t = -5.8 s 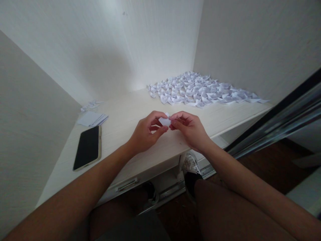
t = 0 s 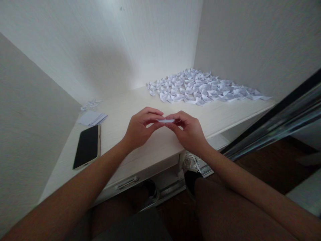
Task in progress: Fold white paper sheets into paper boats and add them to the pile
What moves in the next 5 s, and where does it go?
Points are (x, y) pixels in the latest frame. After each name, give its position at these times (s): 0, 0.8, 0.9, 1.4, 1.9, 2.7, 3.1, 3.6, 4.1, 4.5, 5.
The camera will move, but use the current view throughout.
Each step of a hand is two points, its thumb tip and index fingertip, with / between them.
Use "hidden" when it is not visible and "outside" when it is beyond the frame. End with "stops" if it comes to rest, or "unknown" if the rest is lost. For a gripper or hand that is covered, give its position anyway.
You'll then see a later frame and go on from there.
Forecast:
small folded white paper boat: (166, 120) (163, 120) (163, 120) (164, 122) (166, 128) (164, 120) (165, 117) (165, 118) (164, 120) (164, 121) (163, 124)
left hand: (165, 123)/(166, 120) (169, 123)/(167, 120) (169, 123)/(167, 121) (170, 124)/(168, 123) (169, 125)/(167, 127) (163, 120)/(165, 115) (163, 116)/(162, 114) (161, 117)/(163, 112) (161, 119)/(162, 115) (161, 123)/(162, 117) (162, 127)/(161, 123)
right hand: (166, 123)/(164, 120) (167, 120)/(164, 123) (167, 120)/(165, 124) (168, 118)/(167, 126) (166, 121)/(169, 131) (165, 120)/(167, 120) (166, 118)/(168, 118) (169, 117)/(171, 115) (167, 118)/(171, 114) (168, 122)/(170, 115) (165, 126)/(168, 119)

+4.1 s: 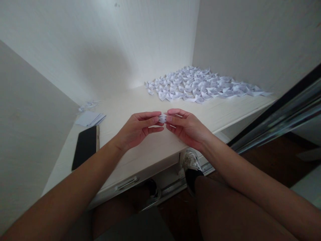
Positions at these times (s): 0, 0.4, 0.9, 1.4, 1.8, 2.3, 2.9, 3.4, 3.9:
small folded white paper boat: (162, 118) (163, 120) (162, 123) (161, 124) (162, 125) (162, 125) (159, 120) stops
left hand: (160, 118)/(161, 113) (160, 121)/(161, 115) (162, 126)/(160, 121) (163, 125)/(158, 122) (167, 124)/(160, 122) (164, 124)/(157, 132) (160, 122)/(158, 131) (160, 122)/(159, 131) (161, 121)/(162, 131)
right hand: (166, 117)/(170, 112) (167, 121)/(169, 113) (164, 125)/(167, 117) (161, 124)/(164, 119) (162, 122)/(164, 120) (165, 122)/(164, 121) (161, 121)/(159, 121) (163, 123)/(160, 125) (164, 120)/(162, 123)

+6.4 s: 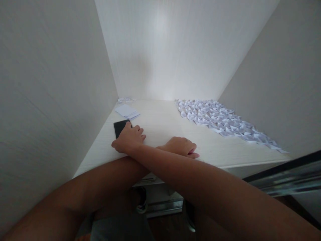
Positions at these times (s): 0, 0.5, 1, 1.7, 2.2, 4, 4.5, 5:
white paper sheet: (125, 110) (125, 110) (125, 110) (125, 110) (125, 110) (119, 109) (120, 109) (125, 103)
right hand: (114, 144)/(127, 126) (132, 133)/(132, 124) (136, 124)/(131, 120) (125, 124)/(118, 119) (124, 126)/(114, 123) (121, 112)/(126, 105) (122, 115)/(124, 108) (130, 104)/(129, 94)

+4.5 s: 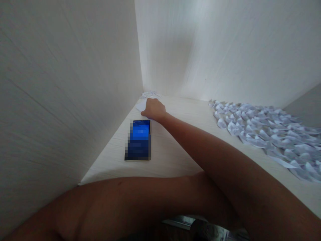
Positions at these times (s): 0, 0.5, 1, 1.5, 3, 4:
white paper sheet: (142, 106) (148, 100) (195, 112) (211, 121) (221, 121) (219, 123)
right hand: (143, 113)/(146, 105) (153, 102)/(154, 89) (203, 111)/(203, 107) (212, 114)/(210, 110) (229, 121)/(229, 127) (228, 120)/(232, 114)

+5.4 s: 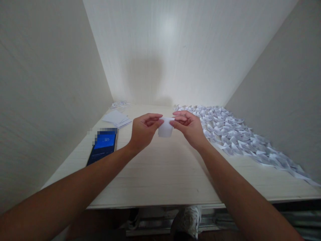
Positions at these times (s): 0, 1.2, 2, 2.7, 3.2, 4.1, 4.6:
white paper sheet: (166, 127) (168, 127) (168, 130) (168, 132) (166, 131) (162, 122) (171, 127)
left hand: (165, 120)/(162, 116) (167, 121)/(164, 118) (168, 124)/(164, 122) (167, 124)/(163, 128) (166, 124)/(164, 127) (155, 114)/(153, 116) (168, 126)/(162, 124)
right hand: (169, 122)/(173, 115) (172, 119)/(175, 116) (170, 122)/(173, 115) (167, 124)/(167, 116) (166, 125)/(165, 118) (171, 127)/(170, 118) (174, 119)/(175, 121)

